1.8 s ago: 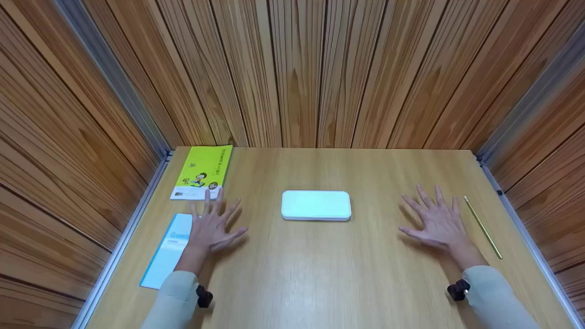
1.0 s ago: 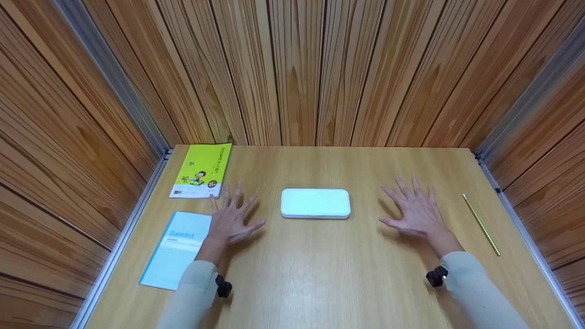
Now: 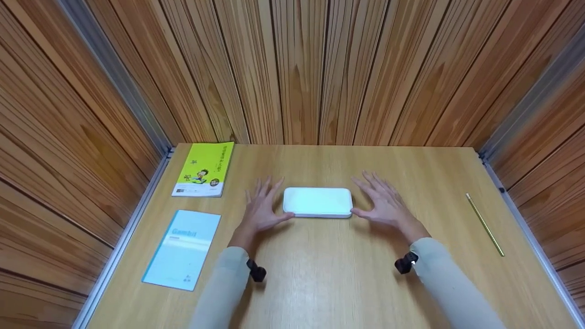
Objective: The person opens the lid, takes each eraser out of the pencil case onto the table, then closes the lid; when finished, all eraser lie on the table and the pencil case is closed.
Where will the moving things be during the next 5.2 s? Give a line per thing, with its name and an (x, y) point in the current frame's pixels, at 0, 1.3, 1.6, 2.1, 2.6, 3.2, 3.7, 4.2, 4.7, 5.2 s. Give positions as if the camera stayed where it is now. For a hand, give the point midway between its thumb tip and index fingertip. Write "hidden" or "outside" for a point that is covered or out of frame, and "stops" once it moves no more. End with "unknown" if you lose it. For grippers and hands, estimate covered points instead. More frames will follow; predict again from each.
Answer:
left hand: (294, 196) (300, 201) (301, 201) stops
right hand: (356, 195) (342, 207) stops

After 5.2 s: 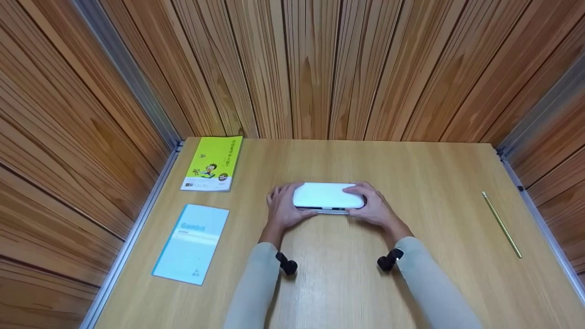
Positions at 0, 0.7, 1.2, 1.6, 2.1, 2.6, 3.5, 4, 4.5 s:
left hand: (314, 197) (311, 197) (310, 196) (310, 196) (310, 196) (308, 192) (305, 192) stops
right hand: (349, 201) (350, 196) (352, 190) (352, 188) (357, 189) (358, 183) stops

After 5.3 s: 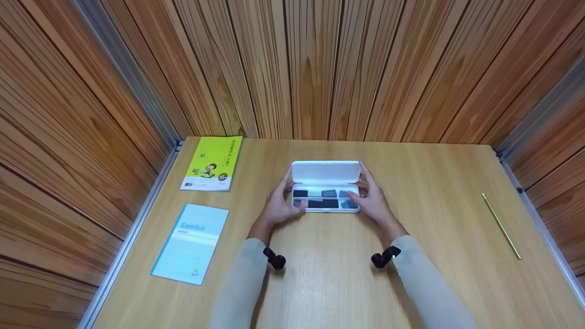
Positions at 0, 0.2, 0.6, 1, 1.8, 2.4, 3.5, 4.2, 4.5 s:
right hand: (359, 177) (359, 178) (361, 179) (368, 183) (354, 190) (350, 192) (346, 192) stops

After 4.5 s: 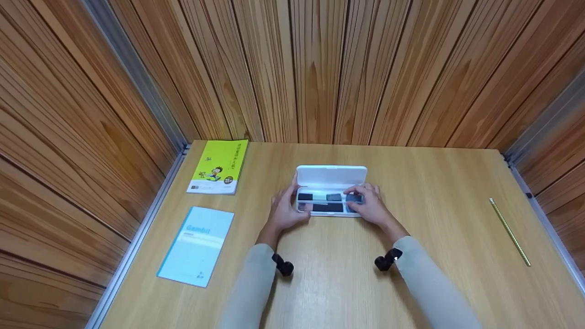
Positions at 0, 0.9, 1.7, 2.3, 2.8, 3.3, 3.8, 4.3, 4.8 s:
blue eraser: (354, 197) (355, 196) (355, 191) (367, 187) (394, 186) (422, 188) (436, 198) stops
right hand: (350, 198) (358, 196) (361, 192) (374, 188) (401, 186) (430, 187) (444, 196) stops

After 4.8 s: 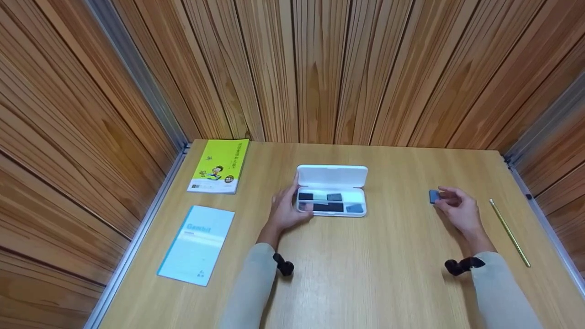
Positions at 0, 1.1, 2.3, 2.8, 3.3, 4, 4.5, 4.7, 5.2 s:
right hand: (441, 194) (414, 198) (354, 198) (344, 196) (339, 197) (335, 198) (336, 197) (336, 196) (342, 196)

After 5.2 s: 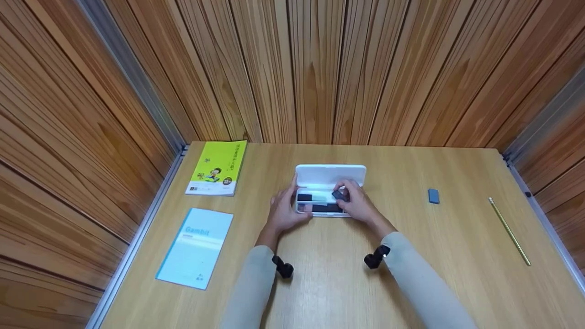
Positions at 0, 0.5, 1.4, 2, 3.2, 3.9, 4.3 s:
dark gray eraser: (339, 195) (340, 194) (348, 192) (382, 190) (415, 196) (412, 191) (411, 191)
right hand: (341, 196) (344, 196) (354, 192) (388, 190) (424, 194) (419, 193) (416, 194)

